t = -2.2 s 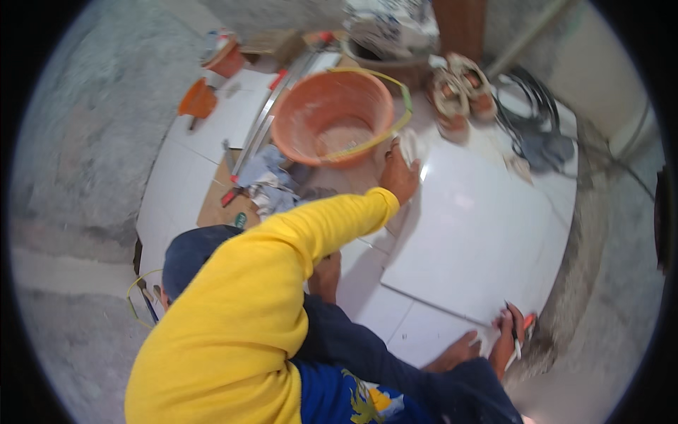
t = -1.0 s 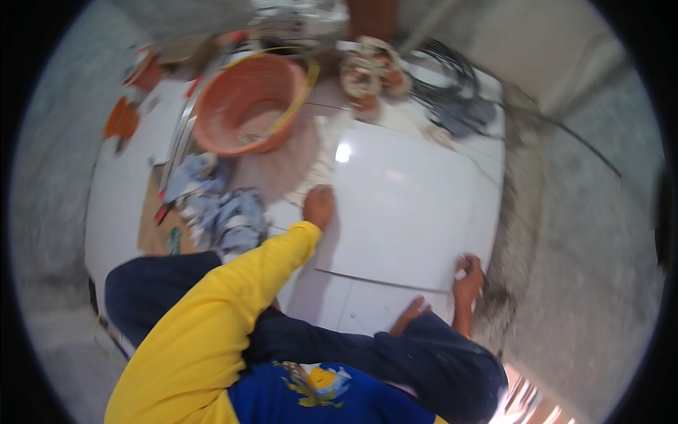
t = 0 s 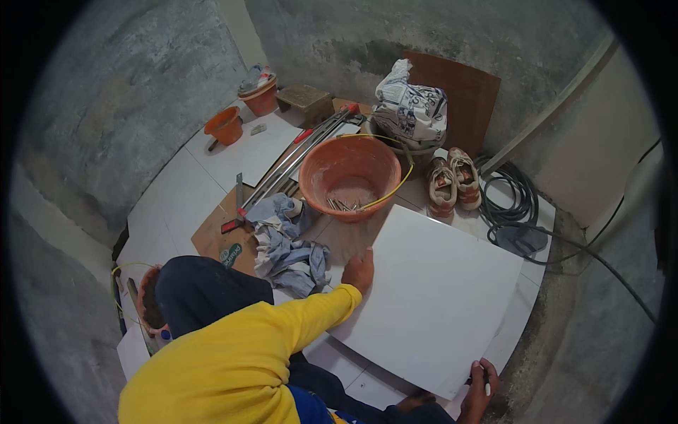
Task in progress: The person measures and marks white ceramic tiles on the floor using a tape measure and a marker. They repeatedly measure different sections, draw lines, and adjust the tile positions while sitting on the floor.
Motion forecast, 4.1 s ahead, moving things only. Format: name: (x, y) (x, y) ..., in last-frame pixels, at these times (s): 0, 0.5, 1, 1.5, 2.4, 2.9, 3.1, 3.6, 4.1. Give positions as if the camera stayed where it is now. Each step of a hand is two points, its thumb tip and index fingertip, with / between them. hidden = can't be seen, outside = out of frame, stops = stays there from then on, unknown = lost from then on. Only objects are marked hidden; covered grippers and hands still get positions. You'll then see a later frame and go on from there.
plain white ceramic tile: (429, 297) (465, 252) (359, 170) (308, 186) (316, 180) stops
black marker with white cap: (486, 382) (537, 376) (506, 210) (391, 192) (404, 167) (515, 211) (540, 296) (483, 398) (483, 393)
left hand: (367, 244)/(364, 255) (384, 188)/(397, 192) (275, 134)/(290, 140) (250, 175)/(253, 182) (251, 175)/(256, 179) (256, 171)/(262, 181) (251, 167)/(256, 181) (237, 142)/(223, 141) (412, 284)/(418, 278)
right hand: (474, 360)/(477, 355) (521, 352)/(523, 345) (463, 200)/(464, 198) (373, 190)/(378, 194) (389, 161)/(393, 166) (490, 197)/(497, 205) (525, 280)/(528, 286) (474, 400)/(493, 387) (471, 398)/(494, 381)

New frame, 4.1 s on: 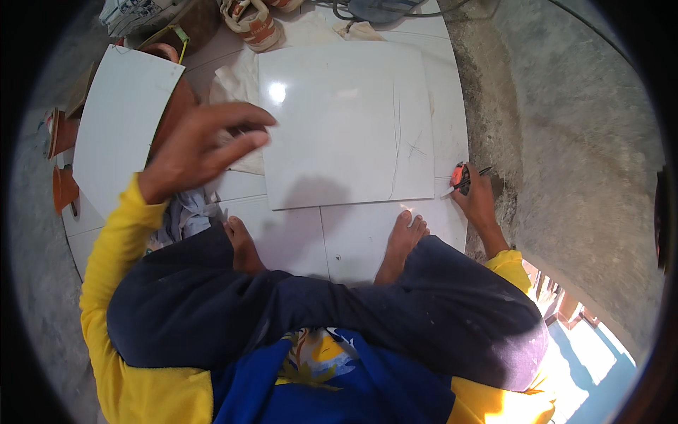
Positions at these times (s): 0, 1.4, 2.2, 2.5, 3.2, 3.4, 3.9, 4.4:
orange and black tape measure: (461, 178) (450, 188) (443, 204) stops
black marker with white cap: (465, 182) (455, 189) (448, 204) (447, 205) (444, 204) (445, 205) (445, 205) (460, 211)
left hand: (257, 141)/(263, 127) (268, 205)/(266, 205) (266, 203)/(267, 200) stops
right hand: (456, 193)/(468, 164) (449, 205)/(447, 175) (442, 216)/(442, 191) (440, 213)/(442, 189) (437, 210)/(440, 192) (436, 209)/(441, 192) (437, 198)/(443, 190) (441, 197)/(448, 183)

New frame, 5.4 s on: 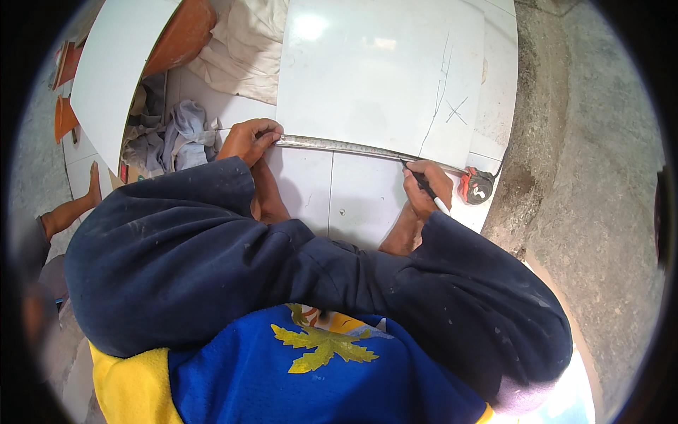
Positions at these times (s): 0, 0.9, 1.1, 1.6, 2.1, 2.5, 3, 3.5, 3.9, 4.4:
orange and black tape measure: (477, 187) (477, 187) (477, 187) (477, 187) (477, 187) (470, 185) (468, 193) outside (220, 9) outside
black marker with white cap: (425, 187) (424, 190) (424, 187) (424, 187) (424, 188) (487, 193) (485, 184) (515, 18) outside (576, 41)
left hand: (275, 135)/(278, 132) (274, 139)/(278, 135) (275, 136)/(278, 134) (275, 136)/(278, 133) (273, 135)/(277, 132) (277, 134)/(276, 133) (276, 141)/(275, 139) (258, 11)/outside outside outside
right hand: (407, 174)/(411, 167) (404, 175)/(409, 168) (404, 172)/(409, 166) (405, 172)/(409, 165) (405, 175)/(409, 168) (461, 187)/(478, 169) (461, 200)/(472, 169) (427, 30)/(433, 2) (216, 12)/outside (557, 22)/(546, 37)

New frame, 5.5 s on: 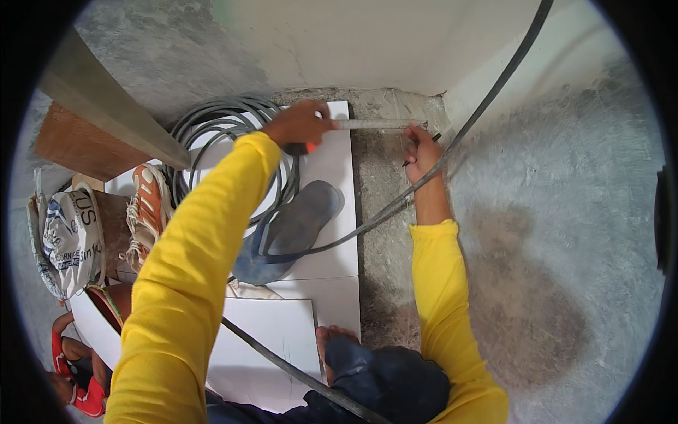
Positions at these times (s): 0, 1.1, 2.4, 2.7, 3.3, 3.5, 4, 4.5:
orange and black tape measure: (303, 145) hidden hidden hidden hidden (283, 141) (204, 218) (174, 364)
black marker with white cap: (423, 149) (434, 133) (435, 134) (434, 128) (444, 191) (448, 215) (412, 241) (305, 310)
left hand: (336, 124)/(324, 128) (323, 108)/(308, 109) (322, 108)/(309, 109) (321, 107)/(307, 110) (320, 107)/(310, 112) (311, 111)/(297, 125) (223, 167)/(221, 188) (162, 316)/(185, 326)
right hand: (413, 125)/(413, 128) (420, 114)/(417, 117) (420, 119)/(417, 121) (417, 124)/(415, 127) (434, 183)/(429, 187) (442, 206)/(435, 207) (404, 243)/(399, 235) (296, 315)/(296, 307)

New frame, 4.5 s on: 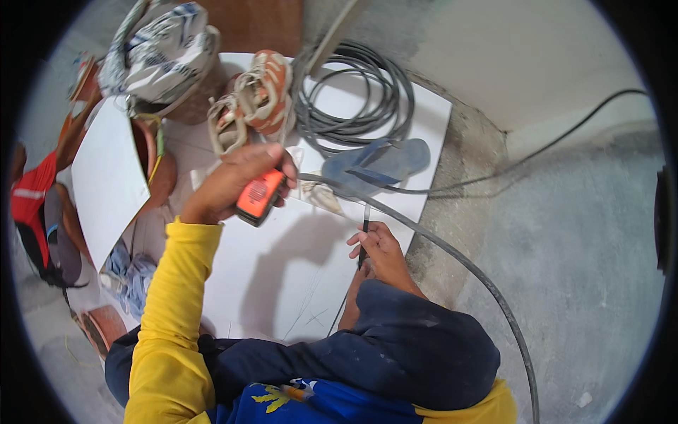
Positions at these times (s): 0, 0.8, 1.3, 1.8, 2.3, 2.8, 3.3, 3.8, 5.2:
orange and black tape measure: (260, 196) (319, 250) (274, 248) (172, 280) (184, 309) (179, 322) (175, 333) (172, 342) hidden
black marker with white cap: (364, 235) (334, 240) (316, 243) (316, 243) hidden hidden hidden hidden hidden
left hand: (277, 145)/(285, 174) (331, 216)/(343, 229) (294, 214)/(304, 235) (186, 255)/(194, 273) (177, 290)/(192, 300) (176, 258)/(186, 263) (172, 270)/(180, 275) (157, 327)/(171, 331) (194, 395)/(204, 402)
right hand: (361, 233)/(357, 230) (346, 234)/(352, 219) (335, 239)/(339, 233) (339, 248)/(338, 241) (297, 224)/(293, 213) (210, 224)/(214, 215) (265, 215)/(261, 212) (226, 265)/(231, 256) (175, 394)/(187, 382)

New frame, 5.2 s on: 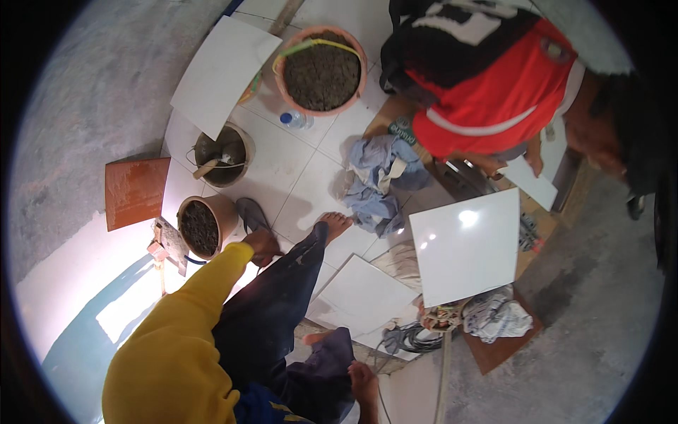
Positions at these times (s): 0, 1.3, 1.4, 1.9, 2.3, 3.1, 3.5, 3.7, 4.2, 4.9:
orange and black tape measure: hidden hidden hidden hidden hidden hidden outside outside (546, 17) (414, 314)
wooden-handled trowel: hidden outside outside outside outside outside (337, 98) (281, 200) (233, 302) (292, 398)
left hand: (281, 257)/(273, 258) (177, 112)/(185, 124) (213, 47)/(220, 60) outside outside (196, 5)/(192, 16) outside outside (488, 102)/(497, 78) (395, 322)/(397, 311)
right hand: (355, 365)/(356, 361) (420, 102)/(418, 104) (398, 35)/(398, 42) outside outside outside (233, 163)/(256, 185) (199, 196)/(212, 216) (171, 280)/(188, 275) (261, 388)/(256, 378)

